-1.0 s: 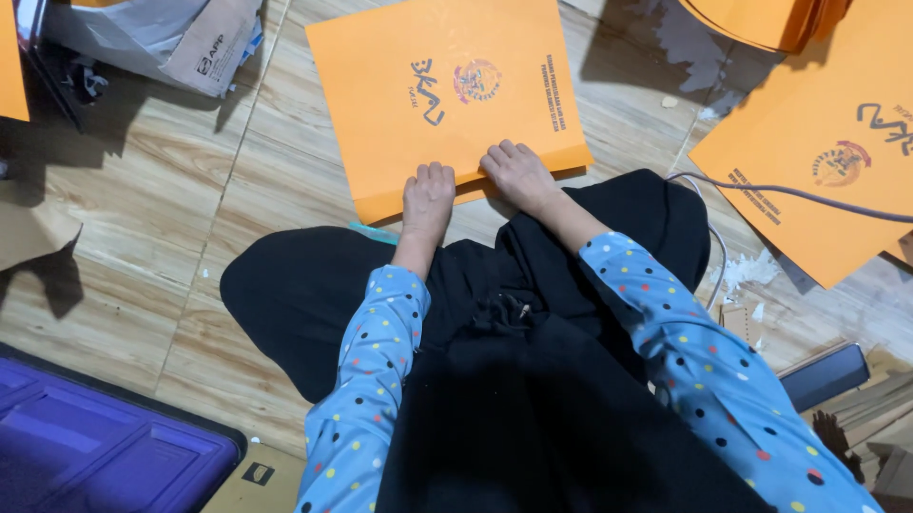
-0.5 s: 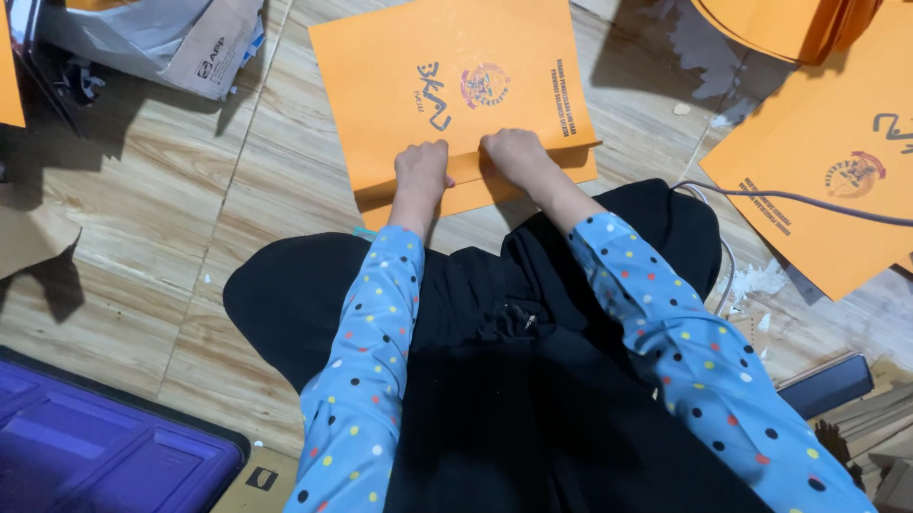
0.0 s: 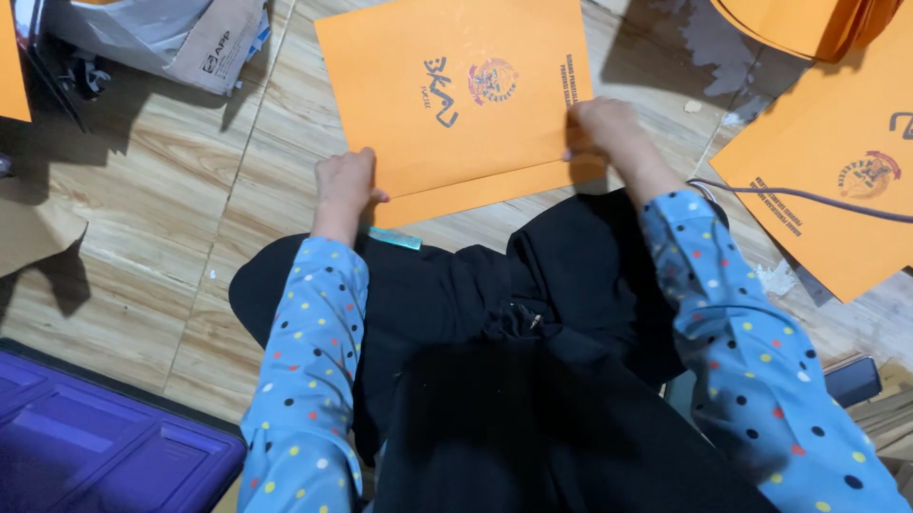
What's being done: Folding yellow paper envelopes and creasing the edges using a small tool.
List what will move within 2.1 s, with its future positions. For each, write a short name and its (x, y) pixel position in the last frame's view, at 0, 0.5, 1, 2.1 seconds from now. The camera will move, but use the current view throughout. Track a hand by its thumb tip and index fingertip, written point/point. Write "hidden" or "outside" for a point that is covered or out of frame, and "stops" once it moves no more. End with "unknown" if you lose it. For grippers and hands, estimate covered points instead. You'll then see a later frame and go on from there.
left hand: (384, 200)/(367, 169) (375, 157)/(388, 150) (472, 230)/(471, 170) (412, 207)/(358, 177)
right hand: (569, 153)/(571, 127) (591, 152)/(611, 135) (474, 208)/(477, 163) (522, 192)/(575, 147)

